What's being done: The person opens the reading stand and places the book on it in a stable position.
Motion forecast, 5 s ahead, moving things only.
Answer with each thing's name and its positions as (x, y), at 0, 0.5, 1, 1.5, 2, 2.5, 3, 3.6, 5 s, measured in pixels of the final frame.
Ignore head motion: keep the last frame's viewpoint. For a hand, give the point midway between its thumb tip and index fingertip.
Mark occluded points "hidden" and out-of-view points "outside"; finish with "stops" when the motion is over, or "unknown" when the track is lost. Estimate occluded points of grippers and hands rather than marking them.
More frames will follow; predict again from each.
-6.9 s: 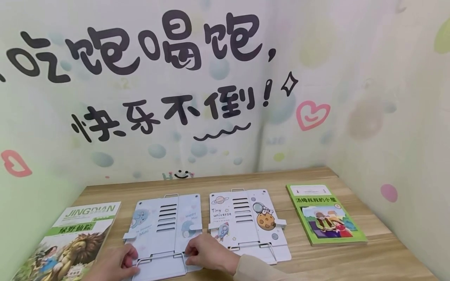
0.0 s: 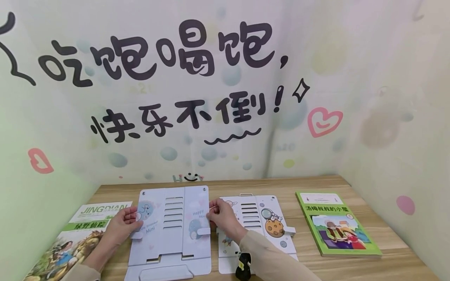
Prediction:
light blue reading stand: (172, 228) (172, 228) (171, 228) (171, 229) (170, 229) (171, 229) (170, 231) (164, 235) (157, 247)
left hand: (139, 215) (137, 215) (135, 217) (137, 198) (183, 180) (192, 187) (191, 188) (186, 198) (174, 230)
right hand: (207, 211) (207, 212) (207, 212) (207, 212) (207, 213) (208, 215) (211, 208) (211, 210) (208, 222)

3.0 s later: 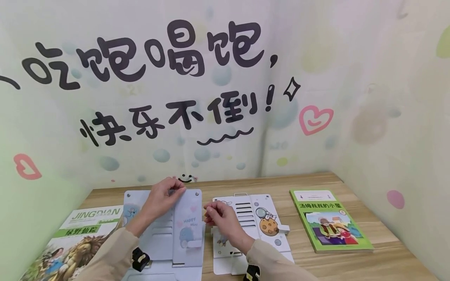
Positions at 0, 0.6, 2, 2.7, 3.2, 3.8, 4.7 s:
light blue reading stand: (163, 233) (156, 238) (150, 251) (154, 248) (155, 247) (155, 248) (154, 252)
left hand: (184, 190) (178, 200) (166, 232) (167, 228) (165, 222) (164, 225) (163, 226)
right hand: (205, 209) (205, 211) (202, 224) (202, 218) (208, 220) (197, 226) (181, 257)

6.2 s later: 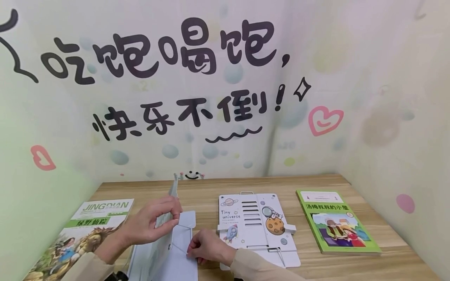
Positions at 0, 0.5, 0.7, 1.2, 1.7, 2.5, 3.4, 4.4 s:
light blue reading stand: (164, 245) (165, 244) (165, 244) (166, 243) (164, 243) (164, 236) (166, 228) (164, 223)
left hand: (177, 221) (180, 222) (181, 223) (181, 221) (178, 215) (172, 191) (151, 192) (127, 210)
right hand: (188, 256) (188, 255) (188, 256) (188, 255) (187, 257) (157, 266) (191, 235) (199, 202)

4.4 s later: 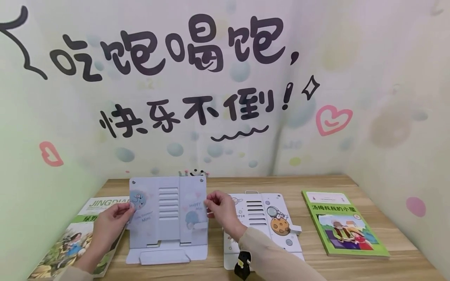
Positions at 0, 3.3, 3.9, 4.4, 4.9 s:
light blue reading stand: (169, 221) (172, 252) stops
book with lion cover: (86, 233) (85, 236) (76, 233) (84, 218) (139, 185)
right hand: (204, 200) (113, 262) (108, 258) (118, 244) (173, 201)

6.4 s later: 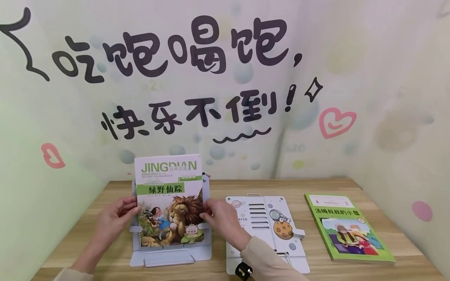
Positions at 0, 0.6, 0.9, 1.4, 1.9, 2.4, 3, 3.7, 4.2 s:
left hand: (140, 203) (141, 209) (140, 210) (137, 206) (201, 216) (241, 247) (246, 257) (247, 262) (246, 265)
right hand: (202, 213) (203, 219) (202, 219) (224, 210) (274, 223) (287, 247) (287, 256) (289, 261) (288, 263)

